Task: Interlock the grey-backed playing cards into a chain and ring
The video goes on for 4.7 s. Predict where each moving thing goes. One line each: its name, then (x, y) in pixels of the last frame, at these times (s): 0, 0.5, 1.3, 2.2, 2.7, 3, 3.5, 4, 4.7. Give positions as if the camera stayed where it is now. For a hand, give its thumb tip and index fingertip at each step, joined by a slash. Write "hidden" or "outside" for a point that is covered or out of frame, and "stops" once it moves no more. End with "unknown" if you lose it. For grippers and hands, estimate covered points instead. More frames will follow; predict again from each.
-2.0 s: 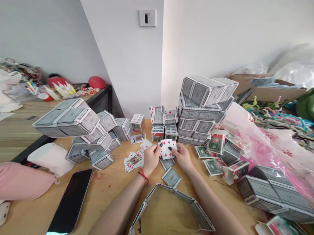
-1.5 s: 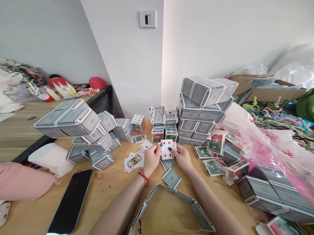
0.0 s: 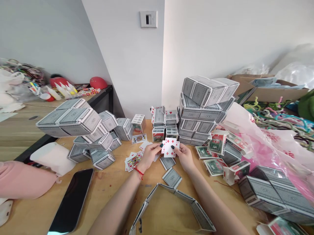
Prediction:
left hand: (163, 147)/(165, 148) (167, 149)/(169, 149) (168, 148)/(167, 152) (167, 148)/(165, 152) (164, 148)/(162, 155) (163, 147)/(161, 155) (162, 148)/(159, 156) (163, 147)/(162, 153) (162, 147)/(162, 151)
right hand: (174, 148)/(172, 145) (173, 148)/(171, 146) (172, 148)/(171, 147) (173, 148)/(171, 147) (171, 150)/(171, 150) (170, 151)/(169, 151) (168, 153)/(169, 154) (169, 150)/(170, 152) (171, 151)/(167, 147)

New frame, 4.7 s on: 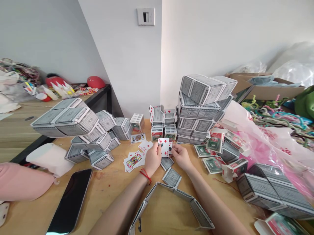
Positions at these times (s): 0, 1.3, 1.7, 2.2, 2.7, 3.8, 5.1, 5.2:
red diamond playing cards with grey backs: (164, 148) (170, 148) (171, 150) (165, 146) (167, 145) (166, 144) (163, 155) (162, 155)
left hand: (161, 147)/(161, 151) (167, 153)/(168, 149) (169, 156)/(171, 150) (161, 148)/(160, 153) (162, 151)/(163, 152) (164, 149)/(163, 152) (168, 150)/(171, 150) (168, 150)/(171, 151)
right hand: (170, 150)/(166, 147) (173, 147)/(171, 144) (174, 148)/(173, 146) (169, 150)/(167, 150) (172, 149)/(170, 146) (173, 144)/(169, 150) (164, 153)/(165, 158) (163, 154)/(164, 159)

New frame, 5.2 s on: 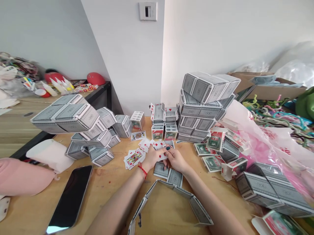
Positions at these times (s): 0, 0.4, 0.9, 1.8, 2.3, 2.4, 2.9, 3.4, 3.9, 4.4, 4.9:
red diamond playing cards with grey backs: (162, 153) (160, 147) (165, 146) (167, 147) stops
left hand: (169, 148)/(171, 149) (168, 146)/(170, 149) (162, 143)/(164, 140) (162, 144)/(161, 137) (162, 144)/(162, 136) (162, 144)/(162, 137) (162, 144)/(162, 138) (162, 145)/(163, 138) (162, 145)/(163, 137) (162, 144)/(162, 136) (162, 144)/(163, 139)
right hand: (164, 151)/(165, 157) (163, 152)/(165, 162) (167, 148)/(167, 155) (171, 145)/(170, 136) (171, 146)/(171, 137) (171, 147)/(170, 137) (171, 147)/(171, 136) (172, 147)/(170, 138) (172, 147)/(171, 136) (171, 147)/(171, 137) (171, 148)/(169, 141)

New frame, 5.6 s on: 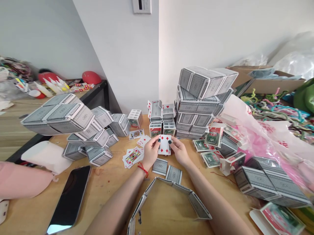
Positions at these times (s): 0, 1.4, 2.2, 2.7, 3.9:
left hand: (159, 142)/(160, 136) (159, 144)/(161, 144) (159, 144)/(163, 144) (159, 142)/(163, 138) (161, 142)/(163, 143)
right hand: (169, 143)/(166, 138) (169, 145)/(167, 144) (168, 144)/(167, 145) (167, 142)/(169, 146) (165, 144)/(165, 146)

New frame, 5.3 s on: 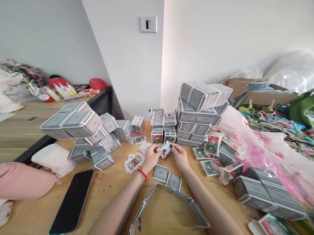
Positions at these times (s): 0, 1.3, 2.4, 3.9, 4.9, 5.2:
red diamond playing cards with grey backs: (165, 149) (165, 154) (165, 151) (163, 156) (164, 158) (164, 152)
left hand: (164, 151)/(163, 149) (162, 148)/(164, 148) (161, 148)/(163, 145) (159, 149)/(162, 150) (160, 151)/(164, 152) (155, 145)/(160, 147)
right hand: (171, 147)/(169, 145) (167, 151)/(167, 151) (169, 148)/(170, 147) (167, 150)/(165, 151) (166, 152)/(163, 155) (168, 150)/(164, 150)

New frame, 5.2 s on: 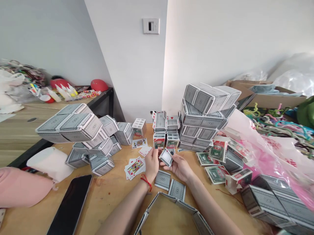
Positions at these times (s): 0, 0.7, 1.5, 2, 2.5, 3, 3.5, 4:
left hand: (157, 150)/(162, 151) (165, 153)/(165, 154) (165, 155)/(166, 156) (166, 155)/(166, 158) (166, 155)/(165, 159) (167, 155)/(166, 159) (162, 150)/(164, 157) (164, 153)/(161, 163)
right hand: (171, 155)/(166, 155) (168, 158)/(165, 158) (166, 159)/(162, 159) (163, 160)/(163, 165) (163, 159)/(162, 165) (166, 159)/(167, 168) (171, 152)/(170, 159) (171, 154)/(172, 166)

